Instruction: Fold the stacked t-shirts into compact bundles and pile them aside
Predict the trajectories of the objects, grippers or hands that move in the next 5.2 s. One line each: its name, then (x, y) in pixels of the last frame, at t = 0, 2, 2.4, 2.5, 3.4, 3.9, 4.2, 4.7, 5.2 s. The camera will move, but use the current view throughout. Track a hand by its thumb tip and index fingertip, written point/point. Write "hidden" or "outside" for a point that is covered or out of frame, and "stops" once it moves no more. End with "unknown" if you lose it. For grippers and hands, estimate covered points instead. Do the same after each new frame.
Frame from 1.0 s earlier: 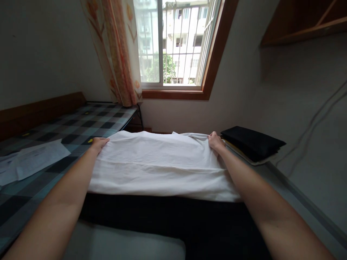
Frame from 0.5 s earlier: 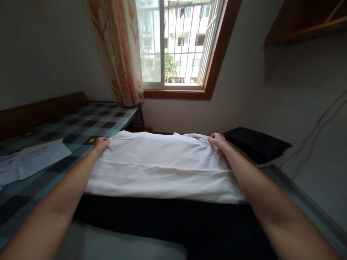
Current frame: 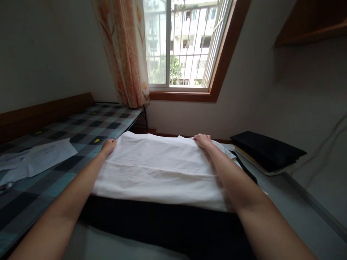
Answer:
left hand: (117, 143)/(117, 143) (120, 143)/(117, 147) (111, 142)/(110, 141) (110, 140)/(108, 139) (120, 165)/(112, 167) (118, 157)/(112, 160) (115, 156)/(107, 160) (110, 156)/(101, 160) (107, 150)/(101, 155)
right hand: (196, 139)/(193, 140) (223, 144)/(224, 145) (225, 146)/(227, 147) (227, 147)/(229, 148) (237, 180)/(237, 181) (235, 175)/(238, 179) (233, 173)/(237, 179) stops

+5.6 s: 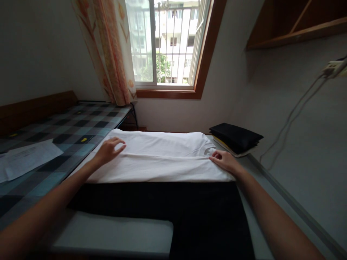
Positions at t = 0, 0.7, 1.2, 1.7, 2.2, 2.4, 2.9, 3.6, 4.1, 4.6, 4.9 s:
left hand: (125, 146)/(125, 146) (170, 177)/(176, 164) unknown
right hand: (210, 157)/(213, 159) (181, 171)/(178, 159) stops

